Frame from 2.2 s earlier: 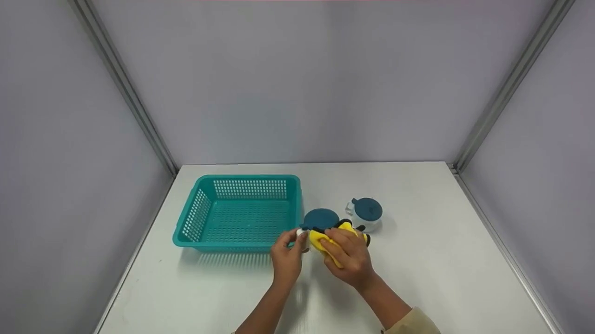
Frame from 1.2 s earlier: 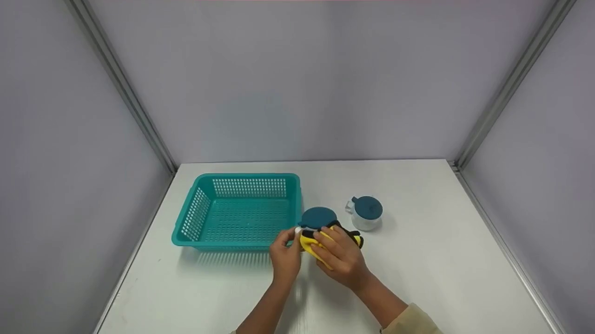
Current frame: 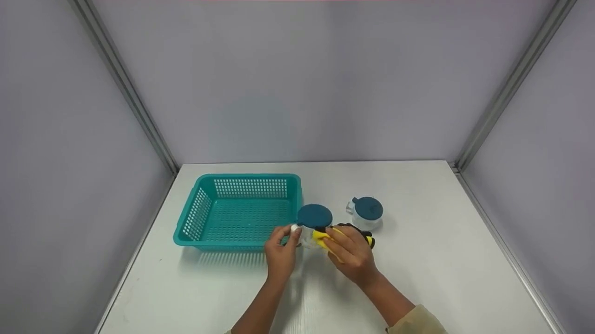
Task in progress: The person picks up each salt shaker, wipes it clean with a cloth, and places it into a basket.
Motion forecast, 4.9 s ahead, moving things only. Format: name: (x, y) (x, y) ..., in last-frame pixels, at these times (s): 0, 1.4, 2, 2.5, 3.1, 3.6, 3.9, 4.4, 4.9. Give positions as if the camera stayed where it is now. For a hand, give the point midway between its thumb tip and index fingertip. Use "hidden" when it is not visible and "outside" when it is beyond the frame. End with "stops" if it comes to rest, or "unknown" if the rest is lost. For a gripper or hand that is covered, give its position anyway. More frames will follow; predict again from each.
glass salt shaker with teal lid: (314, 225) (306, 219) (313, 227) (320, 234) (323, 236) (323, 236) (321, 235) (315, 235) (315, 235)
yellow cloth with black trim: (341, 239) (336, 250) (342, 242) (350, 238) (352, 242) (349, 238) (346, 238) stops
right hand: (322, 241) (320, 248) (338, 236) (347, 228) (349, 228) (346, 234) (341, 236) (332, 238) (325, 241)

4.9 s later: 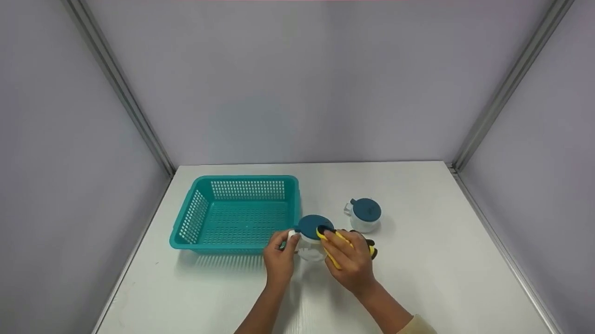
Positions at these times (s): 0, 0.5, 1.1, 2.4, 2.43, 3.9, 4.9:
glass salt shaker with teal lid: (313, 238) (313, 232) (313, 231) (311, 243) (311, 244) (313, 247) (316, 250)
yellow cloth with black trim: (344, 245) (330, 253) (322, 257) (337, 261) (337, 260) (349, 241) (344, 246)
right hand: (324, 244) (310, 253) (306, 256) (319, 266) (318, 267) (335, 238) (327, 246)

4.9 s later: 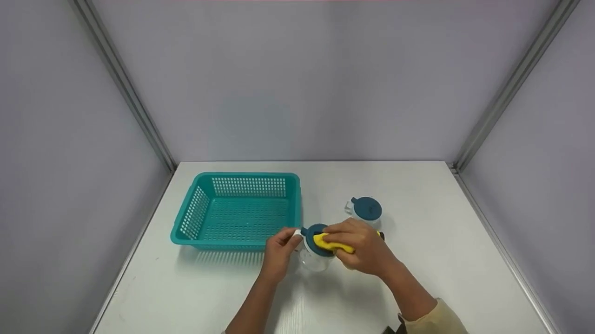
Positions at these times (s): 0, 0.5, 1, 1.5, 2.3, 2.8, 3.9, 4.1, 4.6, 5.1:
glass salt shaker with teal lid: (316, 248) (320, 252) (322, 251) (320, 247) (317, 238) (313, 234) (283, 217) (277, 213) (268, 208) (267, 205)
yellow cloth with black trim: (344, 244) (332, 239) (337, 229) (345, 229) (338, 235) (344, 234) (334, 249) (334, 252) (337, 256) (337, 257)
left hand: (301, 233) (309, 235) (309, 236) (304, 234) (302, 230) (295, 226) (260, 214) (254, 212) (246, 209) (252, 206)
right hand: (327, 243) (317, 236) (316, 227) (323, 228) (310, 240) (317, 237) (323, 243) (324, 246) stops

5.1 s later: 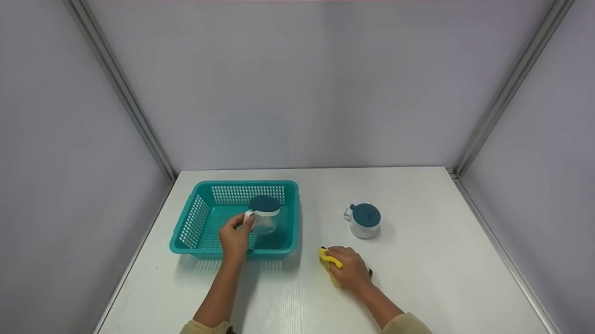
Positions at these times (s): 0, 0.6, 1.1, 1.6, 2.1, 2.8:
left hand: (250, 214) (258, 218) (265, 223) (261, 232) (261, 233) (265, 213)

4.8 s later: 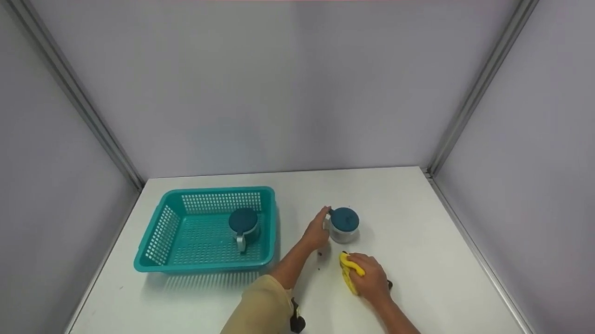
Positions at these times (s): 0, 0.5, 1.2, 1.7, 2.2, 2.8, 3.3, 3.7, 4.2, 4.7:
glass salt shaker with teal lid: (343, 225) (344, 225) (345, 230) (345, 231) (346, 230) (345, 230) (343, 231) (340, 232) (333, 231) (321, 235)
left hand: (327, 218) (332, 219) (331, 228) (335, 233) (335, 231) (332, 228) (330, 229) (327, 230) (318, 231) (306, 236)

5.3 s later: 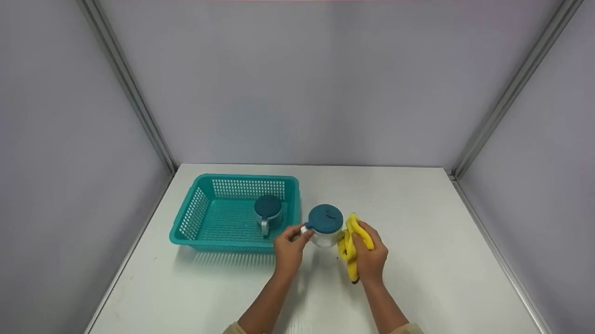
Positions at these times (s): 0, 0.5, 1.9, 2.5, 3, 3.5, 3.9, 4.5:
yellow cloth with black trim: (353, 245) (341, 247) (331, 252) (336, 250) (333, 249) (331, 252) (331, 254) (333, 249)
right hand: (356, 228) (343, 232) (320, 247) (329, 241) (323, 241) (310, 246) (309, 250) (313, 243)

